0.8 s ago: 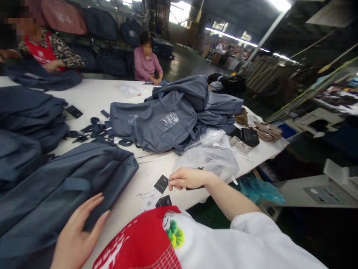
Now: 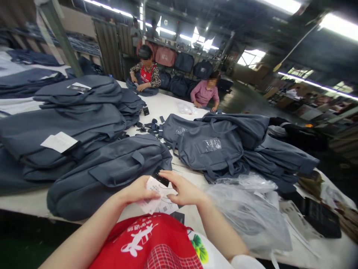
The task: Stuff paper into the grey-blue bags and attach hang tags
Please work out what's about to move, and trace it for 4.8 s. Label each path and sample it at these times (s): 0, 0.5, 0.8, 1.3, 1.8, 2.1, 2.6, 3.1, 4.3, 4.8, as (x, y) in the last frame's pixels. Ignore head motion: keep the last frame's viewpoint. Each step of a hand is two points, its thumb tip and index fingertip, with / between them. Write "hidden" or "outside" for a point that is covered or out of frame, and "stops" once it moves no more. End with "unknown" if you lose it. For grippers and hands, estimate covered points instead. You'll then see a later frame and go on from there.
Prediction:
grey-blue bag with handles: (109, 176) (109, 176) (109, 176) (109, 176) (109, 176) (109, 176) (109, 176) (109, 176) (85, 158) (100, 158)
bunch of black and white hang tags: (159, 196) (157, 177) (157, 179) (160, 172) (156, 177) (141, 195) (102, 240) (46, 238) hidden (94, 191)
left hand: (160, 198)/(162, 190) (157, 180)/(152, 173) (154, 174)/(152, 174) (157, 182)/(158, 178) (156, 186)/(156, 174) (144, 176)/(145, 179) (119, 200)/(118, 204) (47, 193)/(54, 201) (85, 171)/(90, 164) (81, 159)/(77, 172)
right hand: (170, 199)/(159, 175) (161, 186)/(159, 181) (162, 182)/(161, 185) (163, 178)/(159, 179) (161, 178)/(157, 181) (142, 195)/(136, 200) (134, 182)/(132, 184) (86, 206)/(84, 203) (81, 136)/(81, 143) (90, 160)/(78, 158)

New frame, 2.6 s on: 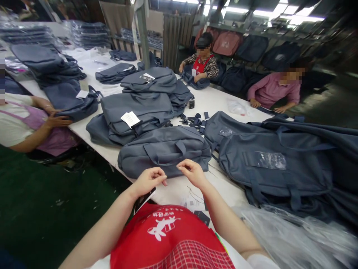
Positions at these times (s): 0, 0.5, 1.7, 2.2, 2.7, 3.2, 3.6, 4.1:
grey-blue bag with handles: (164, 152) (164, 152) (147, 134) (155, 138) (153, 144) (152, 143) (152, 143) (156, 143)
bunch of black and white hang tags: (144, 200) (117, 180) hidden (143, 162) (143, 156) (152, 151) (154, 156) (161, 158)
left hand: (166, 178)/(165, 180) (125, 152)/(127, 159) (143, 145)/(146, 141) (143, 135)/(139, 144) (141, 133)/(139, 140) (142, 132)/(140, 140) (139, 135)/(139, 144) (139, 129)/(139, 136)
right hand: (179, 168)/(177, 169) (143, 171)/(141, 168) (149, 118)/(147, 123) (148, 137)/(141, 134) (147, 140)/(149, 143) (123, 163)/(128, 148) (147, 141)/(145, 143) (152, 150)/(153, 149)

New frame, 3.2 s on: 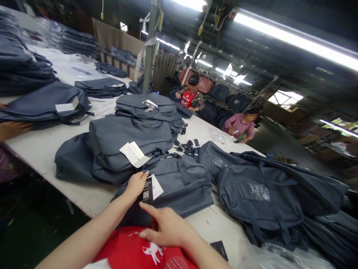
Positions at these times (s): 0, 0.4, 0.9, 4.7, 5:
grey-blue bag with handles: (167, 188) (167, 188) (165, 185) (162, 99) (162, 99)
bunch of black and white hang tags: (150, 189) (154, 196) (161, 198) hidden (167, 98)
grey-blue bag with clear label pocket: (258, 197) (258, 197) (258, 197) (254, 188) (236, 202)
left hand: (150, 171)/(146, 181) (150, 178)/(148, 189) (146, 167)/(144, 174) unknown
right hand: (143, 239)/(141, 204) (162, 187)/(156, 188) (165, 197)/(164, 194) (289, 196)/(283, 196) (290, 192)/(275, 198)

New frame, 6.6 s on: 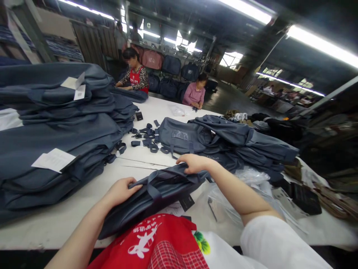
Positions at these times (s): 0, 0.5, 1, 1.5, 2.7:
grey-blue bag with clear label pocket: (154, 196) (158, 196) (162, 193) (159, 194) (152, 193)
left hand: (142, 184)/(137, 187) (177, 184)/(176, 182) (172, 174)/(175, 170) (172, 171)/(173, 171) (94, 231)/(83, 246)
right hand: (185, 172)/(176, 163) (180, 171)/(177, 159) (180, 172)/(177, 161) (180, 171)/(177, 161) (176, 167)/(173, 162)

